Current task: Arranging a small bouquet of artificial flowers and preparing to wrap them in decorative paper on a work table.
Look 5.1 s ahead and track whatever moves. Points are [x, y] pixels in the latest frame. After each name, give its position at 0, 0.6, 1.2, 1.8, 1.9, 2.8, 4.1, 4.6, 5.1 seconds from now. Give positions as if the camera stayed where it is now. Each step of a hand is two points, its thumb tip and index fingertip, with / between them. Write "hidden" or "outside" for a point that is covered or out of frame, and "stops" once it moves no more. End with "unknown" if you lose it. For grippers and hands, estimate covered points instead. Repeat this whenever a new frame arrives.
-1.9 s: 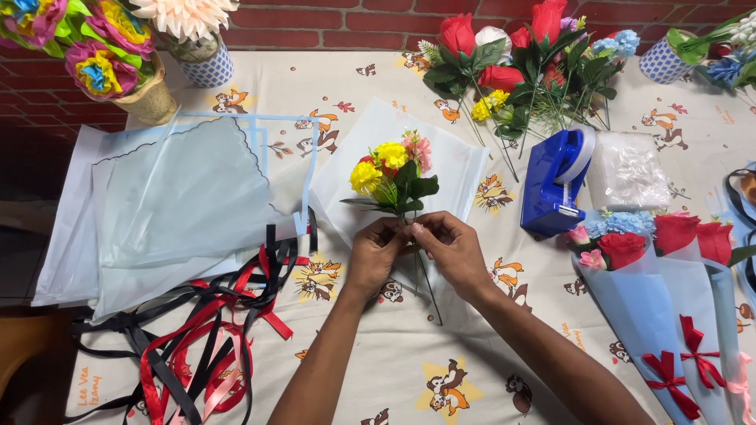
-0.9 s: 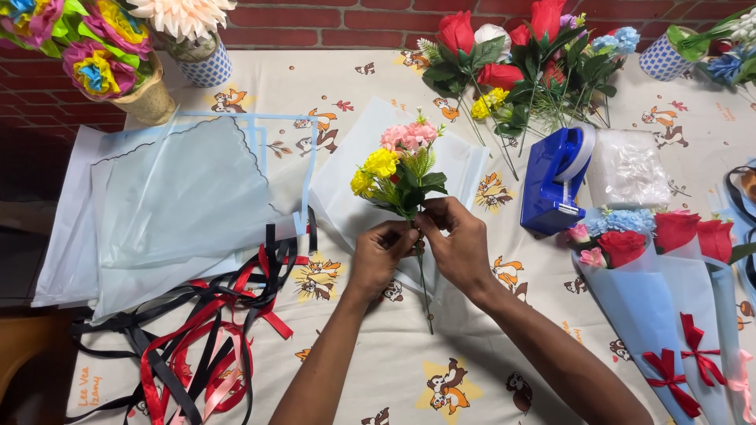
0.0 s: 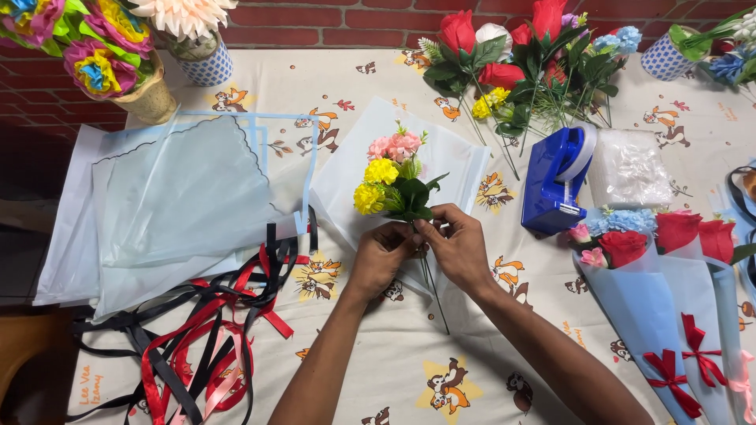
small bouquet of red, yellow and pink artificial flowers: [402, 188] [392, 185] [393, 185] [393, 186] [393, 186] [388, 193] [390, 190] [379, 189] [379, 189]
left hand: [424, 236]/[420, 235] [415, 227]/[411, 228] [415, 228]/[415, 227] [410, 224]/[405, 227] [411, 225]/[406, 228] [399, 224]/[400, 234] [410, 230]/[417, 225] [403, 224]/[411, 221] [405, 224]/[412, 221]
right hand: [417, 222]/[418, 220] [411, 261]/[418, 247] [416, 260]/[417, 260] [416, 259]/[415, 261] [416, 259]/[415, 261] [408, 268]/[409, 271] [415, 260]/[408, 274] [422, 250]/[404, 262] [421, 250]/[422, 259]

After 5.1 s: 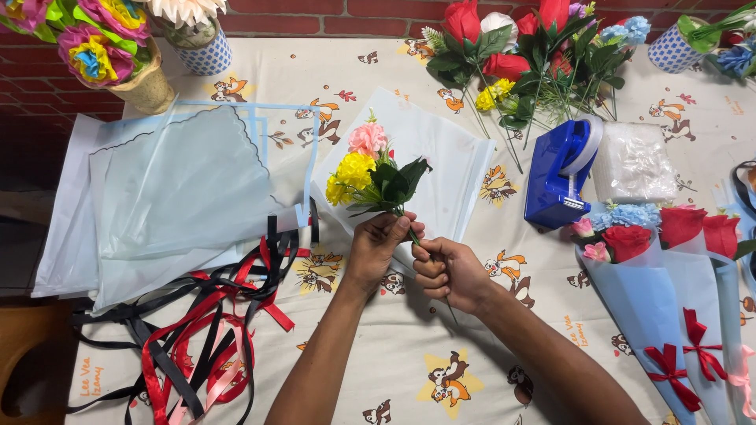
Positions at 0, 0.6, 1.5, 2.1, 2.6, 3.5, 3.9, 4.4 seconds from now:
small bouquet of red, yellow and pink artificial flowers: [382, 182] [382, 182] [413, 163] [412, 168] [427, 158] [425, 163] [452, 174] [486, 202]
left hand: [407, 218]/[415, 214] [408, 218]/[414, 214] [421, 225]/[430, 221] [421, 224]/[433, 235] [417, 217]/[423, 229] [415, 219]/[420, 230] [426, 228]/[437, 238] [440, 240]/[448, 248]
right hand: [424, 244]/[425, 253] [413, 245]/[409, 255] [427, 235]/[414, 251] [439, 261]/[429, 264] [577, 194]/[576, 197] [569, 216]/[568, 220] [517, 233]/[511, 235] [452, 239]/[447, 241]

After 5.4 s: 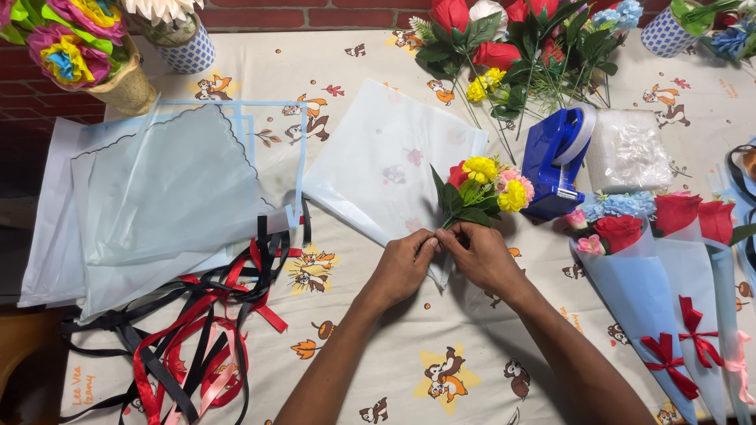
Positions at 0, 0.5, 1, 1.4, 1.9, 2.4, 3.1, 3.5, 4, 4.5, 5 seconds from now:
small bouquet of red, yellow and pink artificial flowers: [475, 196] [466, 181] [464, 179] [468, 179] [449, 168] [467, 178] [474, 178] [477, 181] stops
right hand: [436, 232]/[446, 248] [434, 226]/[440, 228] [434, 226]/[436, 228] [443, 229]/[448, 233] [441, 227]/[438, 224] [435, 223]/[436, 223] [436, 219]/[439, 232] stops

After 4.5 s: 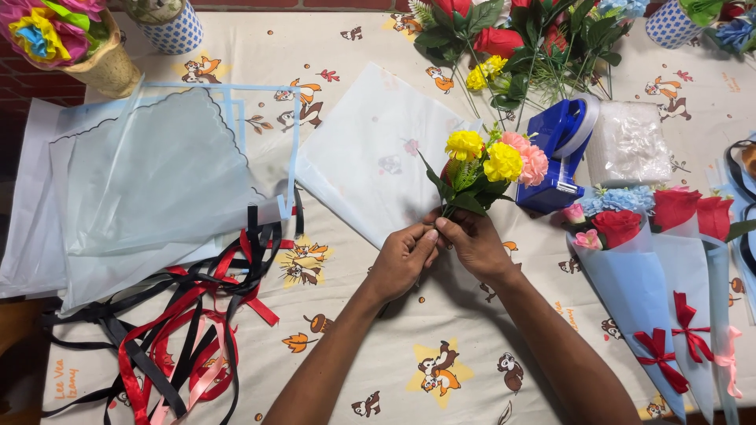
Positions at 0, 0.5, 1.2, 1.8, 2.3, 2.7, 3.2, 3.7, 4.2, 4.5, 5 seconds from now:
small bouquet of red, yellow and pink artificial flowers: [480, 175] [480, 174] [475, 173] [464, 169] [461, 168] [463, 167] [468, 170] [468, 164] [464, 166] stops
left hand: [435, 229]/[445, 248] [434, 226]/[441, 249] [430, 229]/[440, 245] [427, 226]/[436, 245] [427, 229]/[433, 247] [426, 230]/[432, 247] [429, 231]/[431, 251] [433, 230]/[444, 243] [428, 228]/[432, 244] [425, 232]/[426, 246] [430, 228]/[439, 248]
right hand: [435, 215]/[431, 225] [436, 214]/[435, 224] [436, 220]/[432, 230] [436, 221]/[423, 209] [433, 221]/[421, 213] [432, 221]/[422, 221] [428, 224]/[436, 232] [433, 214]/[438, 224] [434, 216]/[429, 216] [435, 217]/[427, 224] [435, 214]/[437, 226]

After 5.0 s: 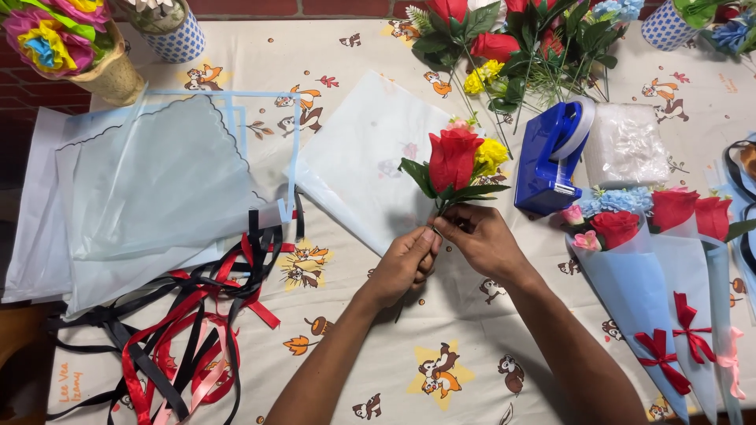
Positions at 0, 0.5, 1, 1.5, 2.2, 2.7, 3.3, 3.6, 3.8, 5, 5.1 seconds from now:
small bouquet of red, yellow and pink artificial flowers: [457, 170] [456, 170] [453, 166] [446, 164] [447, 160] [446, 159] [420, 148] [378, 140] [379, 139] [392, 142] [397, 142]
left hand: [429, 230]/[437, 251] [423, 232]/[419, 249] [426, 225]/[430, 245] [420, 227]/[421, 246] [424, 224]/[438, 243] [426, 225]/[436, 242] [409, 216]/[423, 227] [396, 207]/[410, 207] [399, 208]/[412, 204] [408, 217]/[413, 212] [407, 218]/[414, 215]
right hand: [434, 217]/[435, 229] [429, 218]/[423, 225] [419, 215]/[432, 224] [421, 215]/[423, 227] [420, 217]/[431, 226] [422, 211]/[428, 225] [443, 213]/[433, 211] [411, 244]/[415, 247] [405, 255]/[414, 248] [407, 249]/[406, 248] [408, 250]/[406, 249]

